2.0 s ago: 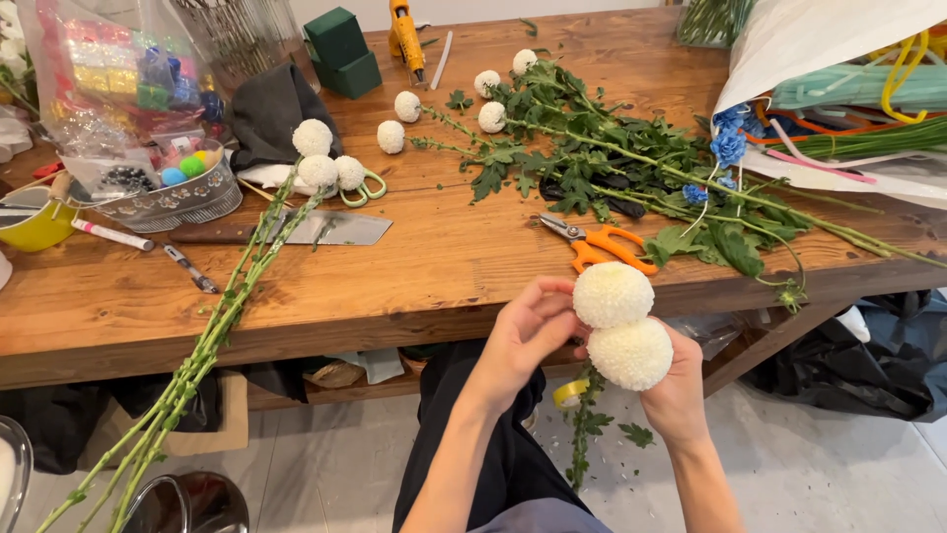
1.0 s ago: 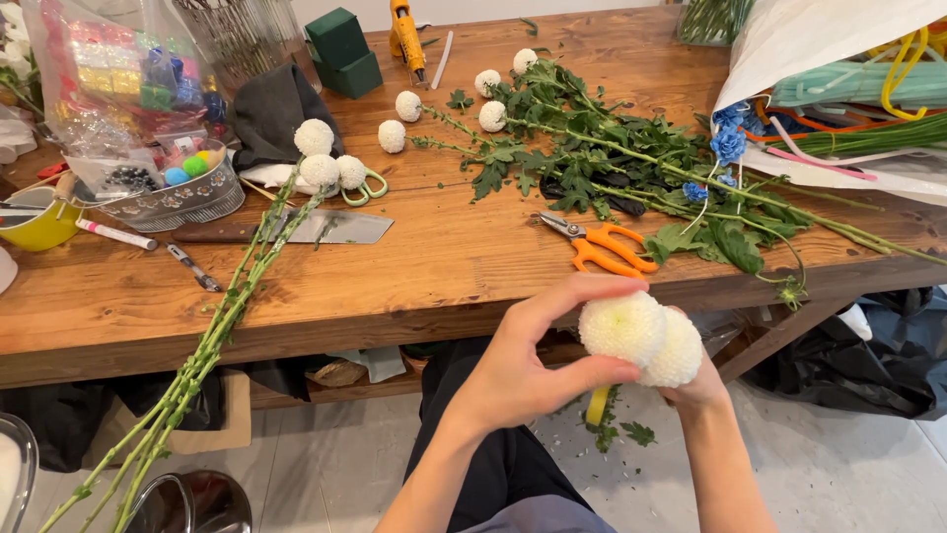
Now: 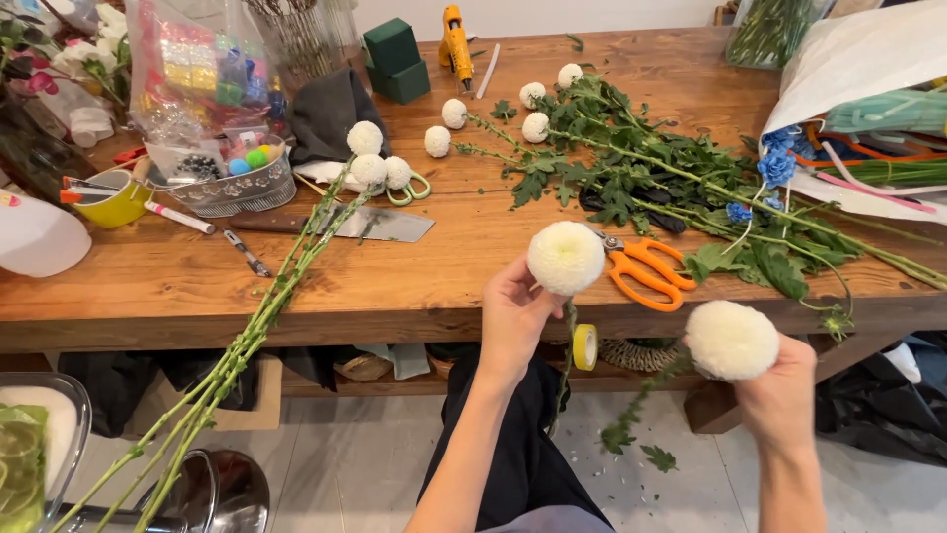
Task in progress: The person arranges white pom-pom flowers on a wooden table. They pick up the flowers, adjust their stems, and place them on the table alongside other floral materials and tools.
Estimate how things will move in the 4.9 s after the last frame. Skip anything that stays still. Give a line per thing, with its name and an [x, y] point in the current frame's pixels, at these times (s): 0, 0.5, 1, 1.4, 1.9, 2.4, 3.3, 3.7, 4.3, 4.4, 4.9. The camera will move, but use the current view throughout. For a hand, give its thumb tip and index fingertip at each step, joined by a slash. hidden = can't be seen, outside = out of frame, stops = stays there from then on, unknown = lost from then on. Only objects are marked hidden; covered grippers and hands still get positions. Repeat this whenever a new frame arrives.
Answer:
white pom-pom flower: [565, 258] [626, 263] [632, 290] [641, 295] [636, 304] [637, 312] [638, 322] [634, 325] [625, 311] [630, 307] [619, 305]
white pom-pom flower: [731, 341] [652, 337] [645, 352] [637, 359] [647, 368] [649, 373] [653, 386] [642, 386] [636, 373] [635, 369] [618, 365]
yellow tape roll: [584, 346] [616, 385] [601, 365] [604, 384] [610, 392] [600, 396] [603, 392] [595, 389] [594, 383] [594, 382] [580, 390]
left hand: [568, 287]/[568, 254] [617, 299]/[603, 302] [624, 312]/[632, 277] [632, 319]/[646, 295] [632, 328]/[646, 309] [598, 295]/[621, 284] [630, 356]/[642, 283] [636, 333]/[657, 312] [633, 331]/[655, 293] [629, 327]/[649, 272] [597, 343]/[615, 318]
right hand: [706, 348]/[710, 331] [636, 338]/[643, 304] [632, 341]/[638, 329] [627, 350]/[638, 331] [630, 355]/[643, 321] [630, 364]/[630, 354] [630, 378]/[635, 377] [625, 371]/[632, 374] [623, 360]/[621, 357] [624, 356]/[623, 353] [607, 357]/[620, 330]

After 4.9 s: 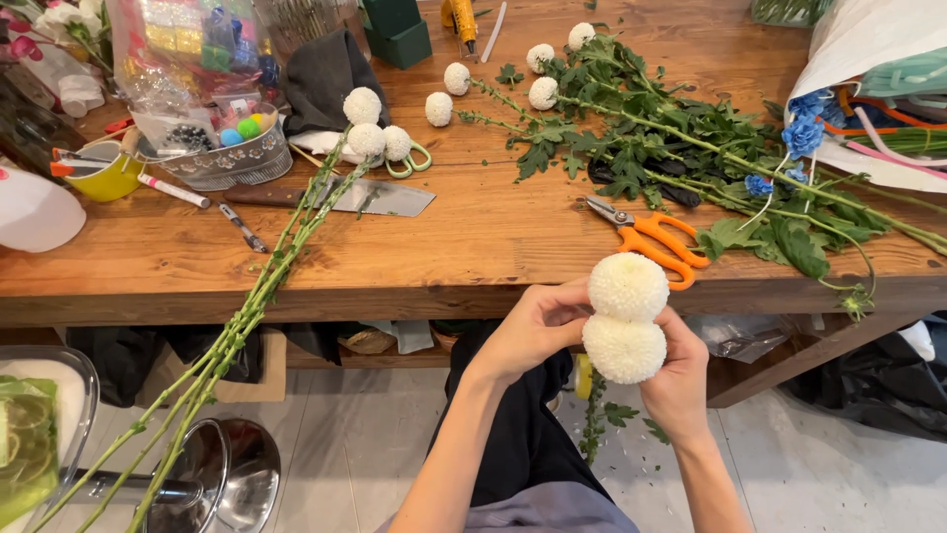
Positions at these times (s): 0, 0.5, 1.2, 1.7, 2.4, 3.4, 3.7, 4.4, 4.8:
white pom-pom flower: [627, 287] [601, 285] [626, 269] [625, 279] [625, 288] [624, 269] [619, 277] [626, 272] [632, 278]
yellow tape roll: [583, 376] [580, 374] [578, 357] [585, 356] [579, 361] [581, 365] [587, 356] hidden hidden
left hand: [602, 327]/[622, 301] [606, 313]/[614, 281] [619, 301]/[590, 295] [617, 310]/[619, 269] [614, 306]/[620, 284] [610, 293]/[605, 269] [584, 278]/[607, 264] [601, 283]/[620, 257] [604, 289]/[626, 257]
right hand: [612, 339]/[627, 312] [612, 349]/[618, 312] [617, 351]/[621, 320] [623, 352]/[630, 311] [620, 356]/[619, 338] [631, 347]/[630, 320] [618, 348]/[617, 319] [614, 352]/[618, 316] [621, 345]/[623, 318]

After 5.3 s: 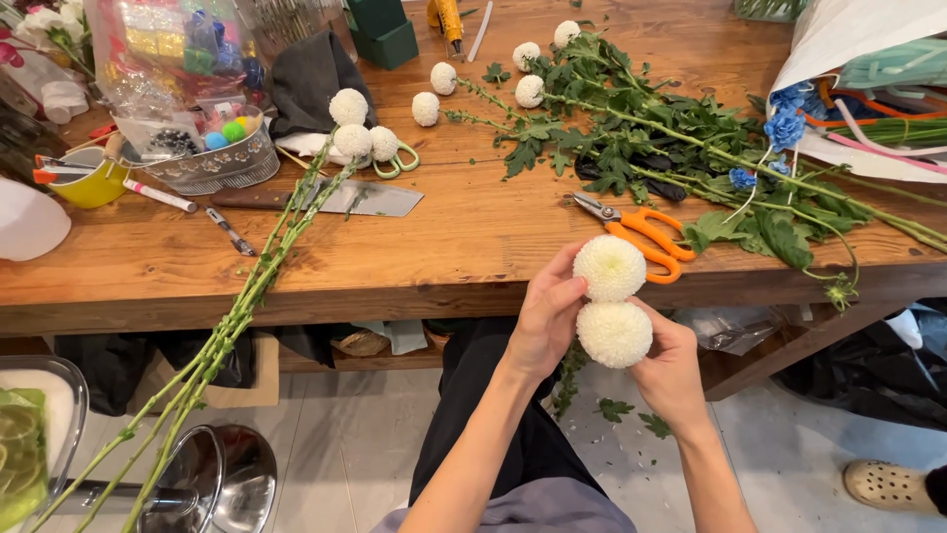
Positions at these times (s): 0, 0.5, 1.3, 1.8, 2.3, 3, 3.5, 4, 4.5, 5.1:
white pom-pom flower: [610, 268] [599, 265] [611, 267] [616, 268] [619, 271] [609, 288] [608, 291] [606, 280] [617, 287] [592, 268]
white pom-pom flower: [614, 332] [606, 325] [613, 324] [618, 331] [619, 328] [615, 345] [615, 346] [615, 341] [624, 348] [628, 350]
yellow tape roll: hidden hidden hidden hidden hidden [580, 369] [570, 356] [564, 363] [560, 369] [563, 355]
left hand: [580, 281]/[603, 240] [571, 280]/[593, 236] [581, 279]/[603, 241] [586, 278]/[604, 239] [588, 280]/[608, 240] [614, 302]/[629, 244] [615, 296]/[640, 247] [608, 292]/[620, 225] [604, 326]/[620, 314] [605, 306]/[607, 284]
right hand: [597, 335]/[601, 316] [588, 328]/[590, 296] [600, 320]/[610, 316] [598, 330]/[609, 321] [601, 321]/[614, 307] [604, 344]/[605, 336] [610, 343]/[610, 344] [602, 335]/[609, 327] stops

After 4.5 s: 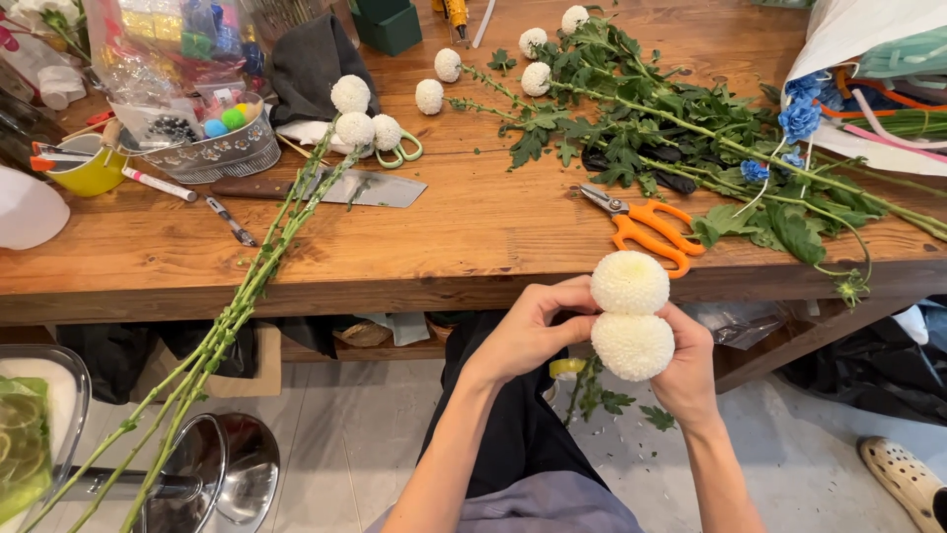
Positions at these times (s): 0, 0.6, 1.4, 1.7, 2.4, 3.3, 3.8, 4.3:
white pom-pom flower: [629, 284] [602, 264] [614, 271] [628, 273] [625, 271] [626, 267] [605, 250] [575, 239]
white pom-pom flower: [633, 345] [638, 347] [642, 336] [645, 333] [633, 328] [627, 317] [614, 335] [592, 313]
yellow tape roll: [568, 367] [570, 352] [570, 364] [590, 346] [590, 338] [602, 352] [572, 347] [563, 344]
left hand: [615, 324]/[631, 312] [615, 302]/[618, 280] [611, 299]/[616, 289] [628, 299]/[632, 278] [620, 291]/[634, 271] [601, 267]/[612, 237] [571, 249]/[597, 220] [541, 224]/[609, 232]
right hand: [617, 335]/[623, 319] [616, 342]/[619, 321] [625, 340]/[627, 316] [627, 335]/[627, 329] [615, 328]/[619, 292] [617, 326]/[618, 307] [602, 334]/[606, 325] [587, 315]/[582, 302]

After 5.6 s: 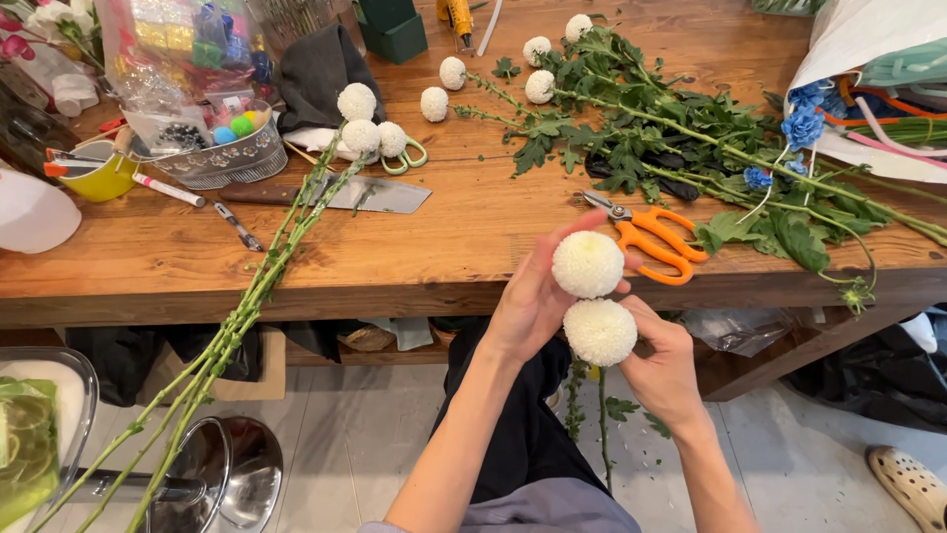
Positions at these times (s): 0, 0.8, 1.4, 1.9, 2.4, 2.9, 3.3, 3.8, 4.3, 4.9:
white pom-pom flower: [587, 264] [615, 273] [601, 279] [604, 275] [596, 262] [611, 275] [613, 275] [652, 247] [657, 244] [708, 205]
white pom-pom flower: [599, 330] [624, 336] [611, 340] [610, 338] [613, 342] [621, 336] [625, 332] [646, 297] [644, 295] [687, 259]
yellow tape roll: [593, 372] [579, 346] hidden hidden hidden [590, 360] [592, 359] [622, 347] [632, 351] [671, 335]
left hand: [549, 235]/[609, 214] [591, 301]/[610, 269] [592, 295]/[605, 268] [595, 291]/[606, 257] [591, 286]/[601, 255] [600, 293]/[611, 258] [603, 295]/[615, 263] [604, 303]/[610, 279] [633, 330]/[611, 325] [666, 309]/[653, 308]
right hand: [595, 329]/[592, 326] [608, 345]/[608, 329] [592, 341]/[592, 325] [594, 341]/[596, 312] [597, 340]/[599, 333] [603, 332]/[609, 321] [606, 332]/[605, 309] [637, 304]/[633, 289] [636, 294]/[638, 294] [674, 258]/[684, 232]

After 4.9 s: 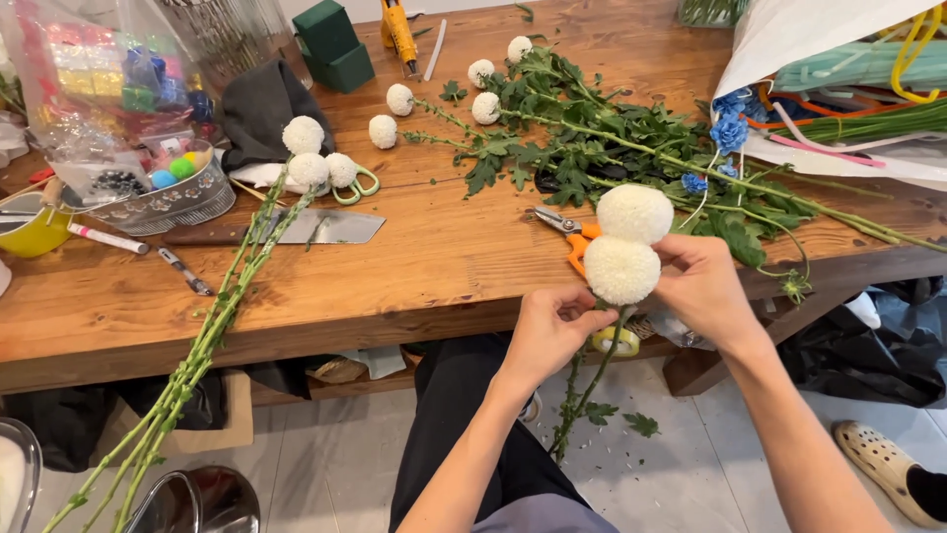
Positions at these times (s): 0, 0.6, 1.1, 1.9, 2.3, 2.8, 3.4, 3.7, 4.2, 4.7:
white pom-pom flower: [635, 215] [680, 176] [701, 200] [666, 214] [648, 255] [589, 292] [512, 269] [507, 260] [519, 206] [540, 182]
white pom-pom flower: [621, 268] [667, 232] [662, 244] [649, 266] [634, 310] [590, 353] [534, 331] [534, 322] [669, 229] [653, 219]
yellow tape roll: [614, 342] [660, 300] [672, 305] [647, 312] [626, 352] [576, 394] [523, 378] [524, 373] [509, 317] [537, 304]
left hand: [609, 317]/[597, 317] [641, 271]/[637, 272] [669, 289]/[660, 296] [630, 292]/[632, 307] [587, 234]/[611, 209] [547, 288]/[573, 259] [513, 296]/[525, 271] [510, 286]/[516, 260] [520, 235]/[517, 227] [544, 216]/[542, 211]
right hand: [608, 268]/[615, 243] [661, 236]/[665, 229] [670, 246]/[672, 215] [638, 267]/[639, 250] [612, 320]/[612, 310] [578, 349]/[571, 326] [526, 325]/[538, 269] [520, 318]/[517, 301] [653, 253]/[644, 249] [648, 240]/[634, 245]

